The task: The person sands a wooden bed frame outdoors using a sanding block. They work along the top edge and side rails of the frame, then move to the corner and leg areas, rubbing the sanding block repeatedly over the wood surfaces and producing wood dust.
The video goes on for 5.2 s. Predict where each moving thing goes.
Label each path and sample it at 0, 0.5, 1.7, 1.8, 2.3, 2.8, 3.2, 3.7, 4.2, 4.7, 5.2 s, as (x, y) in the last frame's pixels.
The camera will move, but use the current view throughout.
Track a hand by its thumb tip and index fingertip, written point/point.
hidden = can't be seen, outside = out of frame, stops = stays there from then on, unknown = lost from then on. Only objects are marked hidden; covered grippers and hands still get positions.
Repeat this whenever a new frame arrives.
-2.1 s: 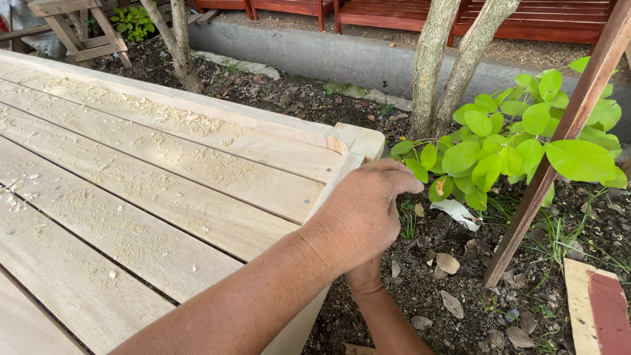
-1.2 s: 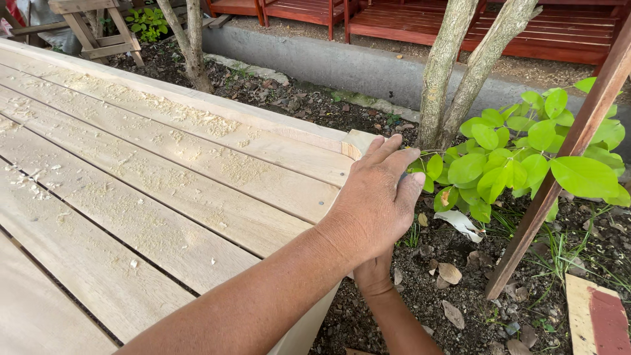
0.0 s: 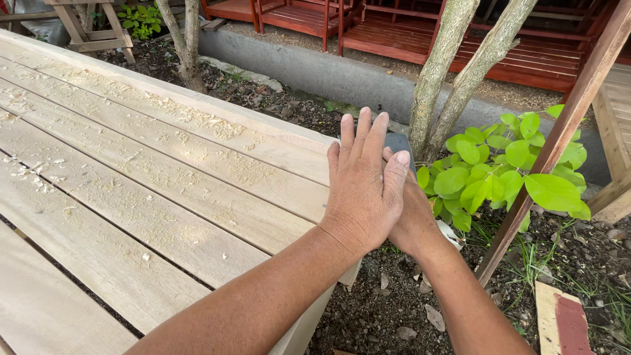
gray sandpaper sheet: (398, 147) (367, 144) (345, 138) (343, 138) (384, 179) (374, 216) (376, 181) (371, 185) (377, 178) stops
left hand: (401, 159)/(379, 115) (328, 158)/(307, 125) (298, 153)/(271, 127) (300, 163)/(280, 135) (324, 152)/(309, 149) (337, 140)/(319, 128) (343, 138)/(323, 124) (362, 152)/(348, 132) (363, 147)/(343, 135) (360, 147)/(338, 142) (360, 145)/(340, 142)
right hand: (365, 191)/(375, 149) (361, 167)/(351, 146) (368, 126)/(342, 133) (363, 133)/(338, 139) (378, 165)/(361, 155) (365, 188)/(349, 192) (378, 154)/(351, 154) (368, 156)/(343, 163) (388, 156)/(356, 152) (384, 181)/(369, 159) (378, 186)/(378, 158)

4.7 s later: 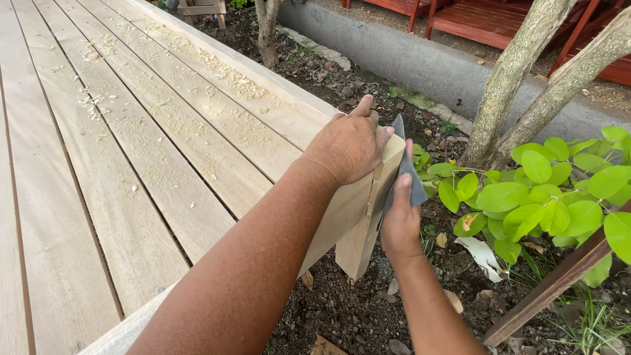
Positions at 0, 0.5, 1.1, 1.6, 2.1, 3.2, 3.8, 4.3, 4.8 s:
gray sandpaper sheet: (405, 171) (402, 175) (389, 226) (388, 230) (382, 236) (380, 266) (369, 270) (370, 264) (372, 255)
left hand: (389, 133)/(370, 125) (389, 131)/(372, 125) (390, 132)/(375, 125) (393, 137)/(382, 128) (401, 151)/(410, 133) (403, 159)/(416, 129) (403, 162)/(418, 130) stops
right hand: (408, 178)/(402, 151) (398, 182)/(411, 151) (386, 215)/(395, 190) (387, 216)/(391, 194) (383, 225)/(393, 204) (390, 241)/(371, 240) (376, 252)/(368, 249) (381, 248)/(373, 241) (380, 251)/(378, 239)

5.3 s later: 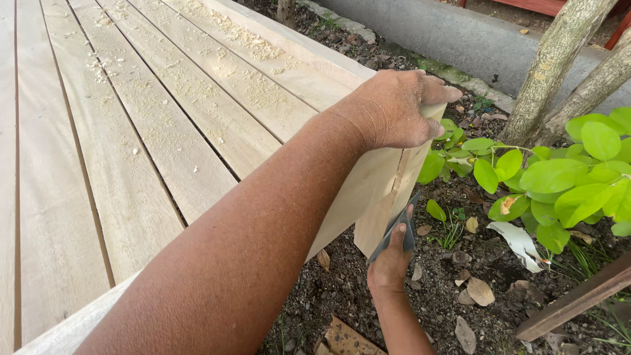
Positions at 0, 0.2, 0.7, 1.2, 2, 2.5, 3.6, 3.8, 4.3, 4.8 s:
gray sandpaper sheet: (395, 232) (385, 258) (384, 259) (388, 245) (430, 158) (436, 165) (437, 153) (433, 181) (443, 162) (457, 137)
left hand: (437, 133)/(457, 92) (437, 132)/(456, 92) (437, 134)/(458, 92) (437, 133)/(452, 91) (453, 103)/(432, 73) (455, 101)/(430, 55) (452, 96)/(428, 55) (453, 98)/(429, 57) (452, 94)/(428, 55) (455, 73)/(428, 29)
right hand: (400, 232)/(405, 217) (396, 239)/(395, 228) (391, 241)/(393, 235) (395, 232)/(402, 219) (419, 170)/(443, 133) (445, 134)/(418, 134) (439, 111)/(410, 115) (439, 141)/(417, 140) (457, 120)/(426, 119) (473, 94)/(437, 95)

